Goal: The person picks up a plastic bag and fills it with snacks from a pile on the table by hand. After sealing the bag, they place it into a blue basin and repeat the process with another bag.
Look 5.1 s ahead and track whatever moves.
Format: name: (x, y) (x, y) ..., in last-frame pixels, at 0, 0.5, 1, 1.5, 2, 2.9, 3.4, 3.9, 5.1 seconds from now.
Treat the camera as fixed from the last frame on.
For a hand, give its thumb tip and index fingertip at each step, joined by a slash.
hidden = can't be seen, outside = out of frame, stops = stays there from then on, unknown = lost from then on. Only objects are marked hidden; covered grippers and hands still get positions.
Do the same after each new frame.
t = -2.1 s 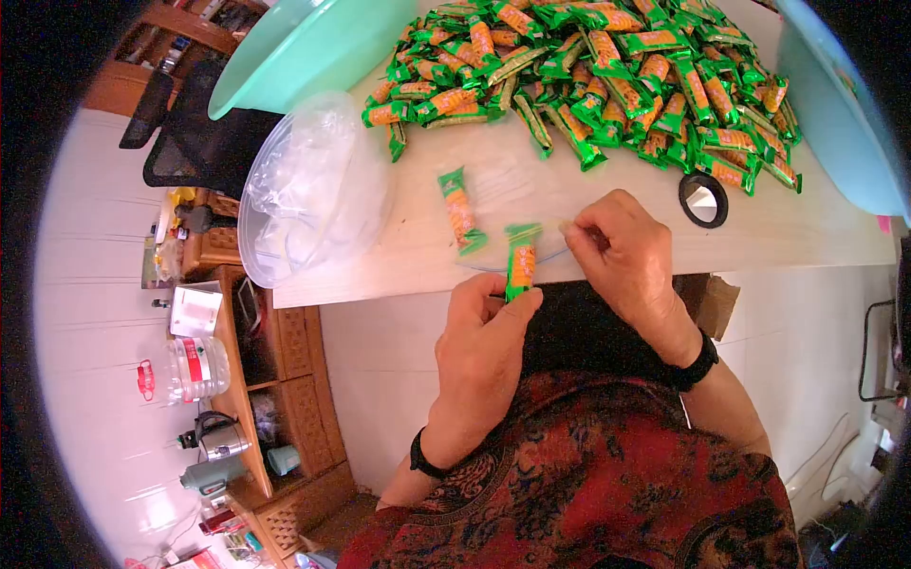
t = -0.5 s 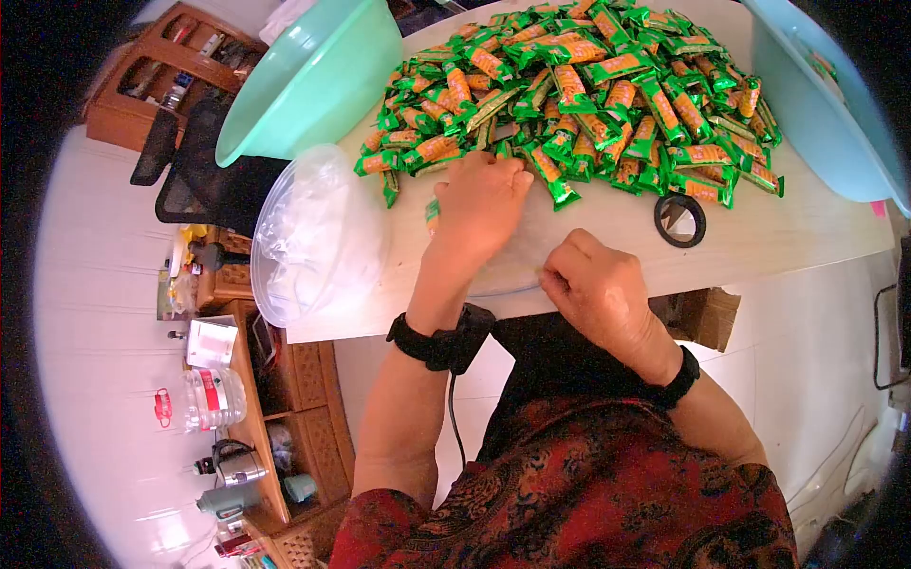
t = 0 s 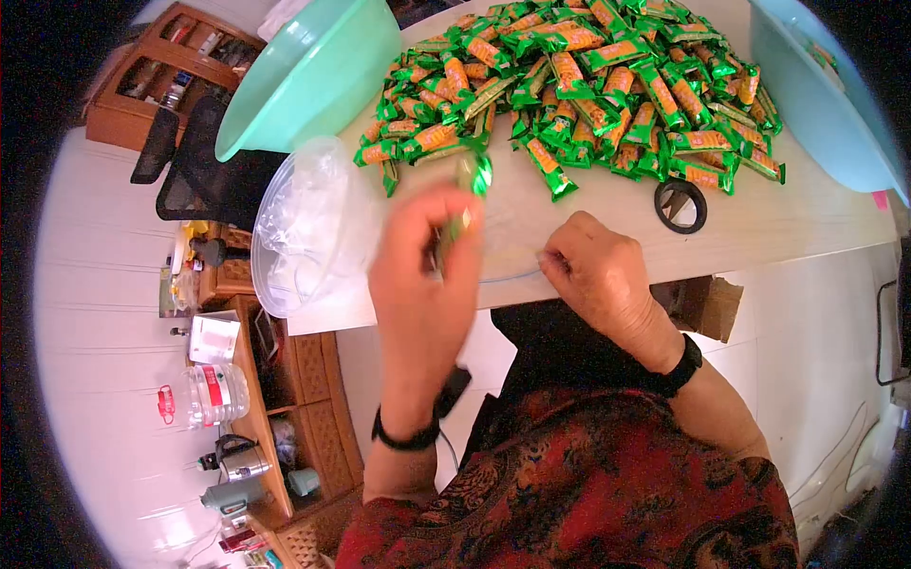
clear zip bag: (505, 239) (484, 222) (485, 219) (508, 224) (528, 236) (513, 232) (486, 221) (487, 216) hidden
green and orange snack packet: (464, 206) (497, 278) (501, 266) (493, 213) (491, 207) (488, 196) (488, 196) (488, 196) hidden
green and orange snack packet: (548, 165) (548, 165) (548, 165) (548, 165) (548, 165) (527, 159) (499, 302) (528, 250) hidden
left hand: (468, 234)/(462, 201) (488, 331)/(503, 279) (504, 311)/(513, 270) (497, 247)/(501, 230) (521, 196)/(547, 156) (493, 172)/(503, 140) (487, 335)/(471, 311) (529, 296)/(515, 279) (530, 179)/(549, 140)

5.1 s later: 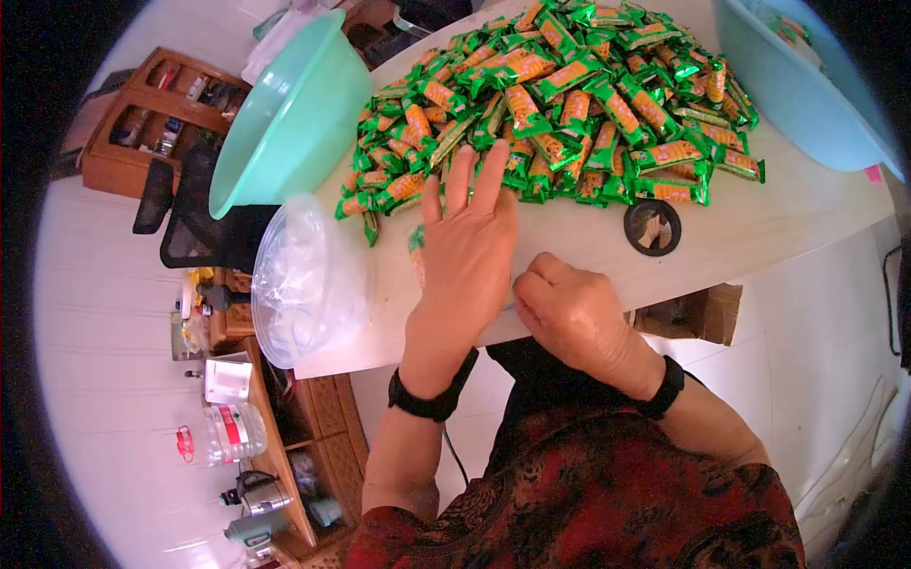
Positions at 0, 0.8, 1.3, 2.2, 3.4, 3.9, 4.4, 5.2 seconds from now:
clear zip bag: hidden (489, 267) (464, 269) (452, 261) (455, 260) (480, 255) (455, 259) (467, 254)
green and orange snack packet: hidden (494, 231) (413, 297) (424, 271) hidden hidden hidden hidden
green and orange snack packet: hidden (557, 226) (557, 226) (557, 226) (552, 220) (451, 269) (491, 345) (446, 244)
left hand: (491, 224)/(506, 181) (465, 237)/(452, 231) (401, 347)/(394, 349) (434, 309)/(437, 297) (568, 249)/(563, 228) (467, 318)/(457, 261) (495, 396)/(506, 355) (457, 280)/(429, 257)

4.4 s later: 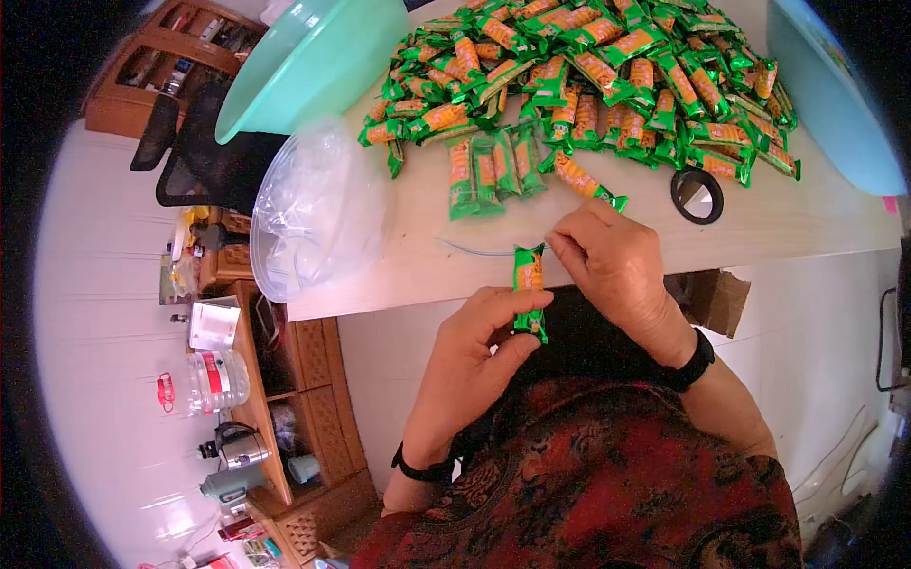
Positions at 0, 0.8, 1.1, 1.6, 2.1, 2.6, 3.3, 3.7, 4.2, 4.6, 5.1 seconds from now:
clear zip bag: (498, 192) (513, 188) (515, 187) (481, 193) (500, 192) (499, 187) (499, 185) (502, 182) (520, 177) (551, 186) (530, 187)
green and orange snack packet: (530, 289) (494, 173) (495, 163) (495, 163) (495, 163) (495, 163) (495, 163) hidden hidden hidden hidden
green and orange snack packet: (582, 181) (582, 181) (582, 181) (595, 192) (509, 283) (521, 245) (542, 219) (519, 196) (510, 183) (506, 177) (502, 169)
green and orange snack packet: hidden hidden hidden hidden hidden hidden hidden hidden (557, 78) (557, 78) (530, 94)
left hand: (524, 347)/(544, 302) (496, 215)/(473, 184) (488, 202)/(462, 158) (570, 182)/(583, 157) (490, 314)/(475, 285) (516, 264)/(499, 253) (532, 261)/(532, 239) (518, 240)/(520, 239) (531, 214)/(529, 207) (528, 153)/(557, 116) (513, 130)/(530, 113)
right hand: (554, 240)/(568, 236) (559, 245)/(569, 245) (562, 249)/(569, 247) (566, 257)/(570, 251) (563, 249)/(575, 247) (560, 239)/(569, 236) (563, 238)/(565, 230) stops

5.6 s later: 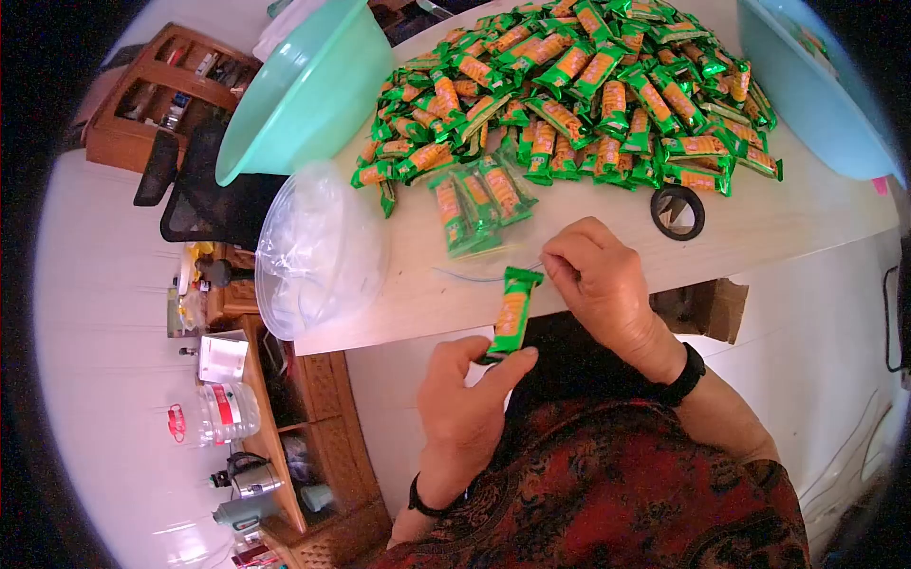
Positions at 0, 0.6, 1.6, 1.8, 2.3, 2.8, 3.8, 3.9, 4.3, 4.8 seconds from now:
clear zip bag: (487, 220) (490, 211) (491, 212) (492, 207) (492, 211) (490, 210) (500, 197) (500, 197) (505, 202) (493, 208)
green and orange snack packet: (512, 312) (529, 232) (534, 232) (533, 225) (528, 218) (508, 216) (517, 192) (518, 189) (521, 181) (504, 183)
left hand: (527, 369)/(516, 354) (533, 281)/(542, 267) (515, 262)/(515, 224) (526, 260)/(531, 225) (520, 249)/(521, 220) (516, 252)/(514, 239) (529, 198)/(536, 173) (530, 202)/(534, 171) (517, 211)/(507, 161) (483, 230)/(474, 179)
right hand: (549, 261)/(553, 254) (552, 261)/(554, 249) (554, 252)/(558, 235) (553, 250)/(559, 232) (552, 252)/(558, 241) (553, 254)/(560, 243) (558, 255)/(561, 246) (559, 254)/(562, 245) (554, 258)/(556, 248) (559, 246)/(561, 241)

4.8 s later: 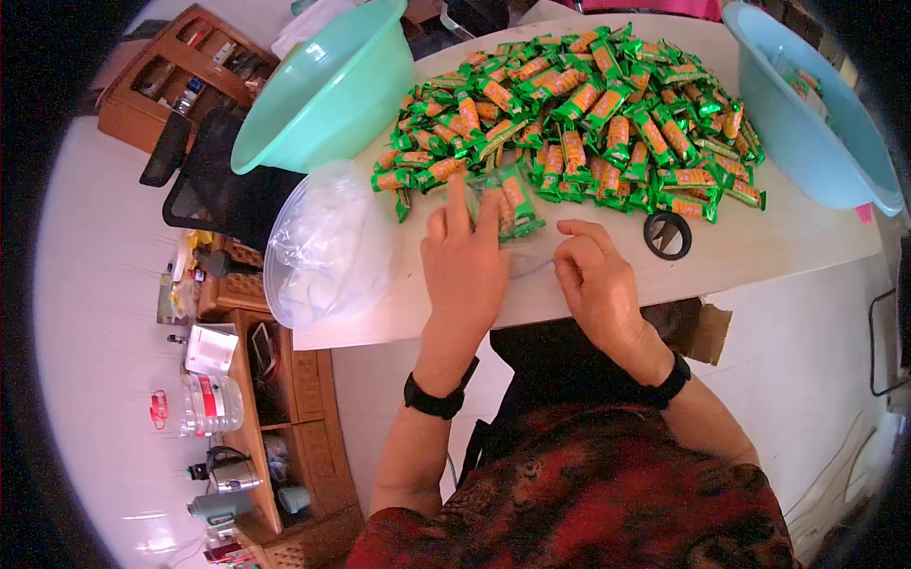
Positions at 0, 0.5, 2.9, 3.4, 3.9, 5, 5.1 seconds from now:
clear zip bag: (505, 220) (496, 254) hidden hidden hidden hidden hidden
clear zip bag: hidden hidden hidden hidden hidden (352, 233) (407, 262)
left hand: (493, 240)/(491, 193) (448, 268)/(444, 251) unknown
right hand: (562, 259)/(565, 254) (563, 218)/(563, 205) unknown

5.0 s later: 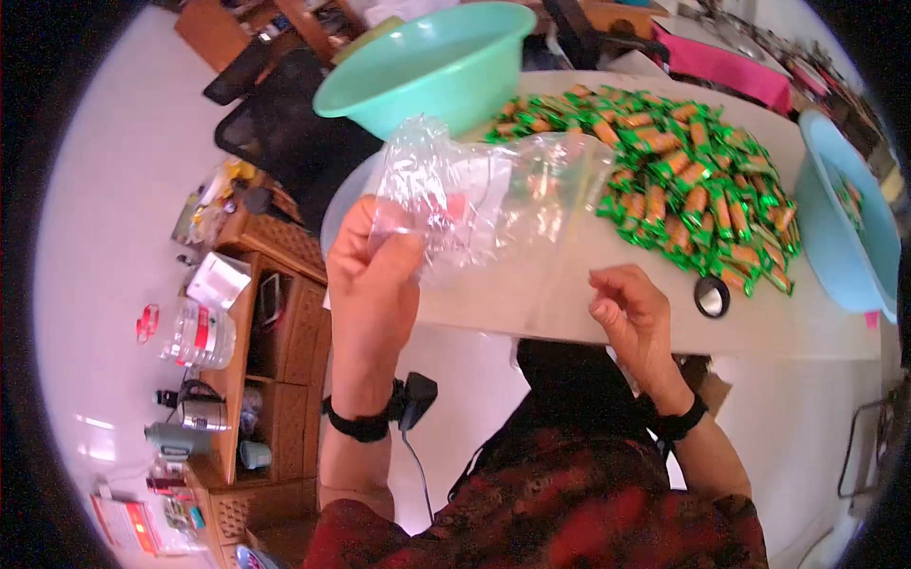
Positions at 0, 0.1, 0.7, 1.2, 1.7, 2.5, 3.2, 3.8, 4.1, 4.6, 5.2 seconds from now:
clear zip bag: (495, 206) (542, 250) (592, 295) (608, 306) (600, 301) (599, 299) (601, 304) (592, 300) (605, 282) (588, 274) (583, 278)
left hand: (418, 231)/(408, 224) (467, 264)/(455, 253) (502, 291)/(490, 275) (609, 350)/(615, 329) (599, 340)/(604, 329) (597, 341)/(602, 337) (558, 296)/(562, 298) (562, 325)/(571, 320) (541, 309)/(549, 298) (543, 302)/(554, 284) (523, 209)/(520, 190)
right hand: (592, 299)/(595, 284) (615, 303)/(603, 284) (645, 310)/(632, 318) (628, 333)/(628, 345) (615, 334)/(613, 335) (611, 330)/(607, 337) (626, 332)/(629, 334) (639, 324)/(639, 307) (658, 302)/(659, 281) (626, 305)/(627, 283) (625, 303)/(628, 282)

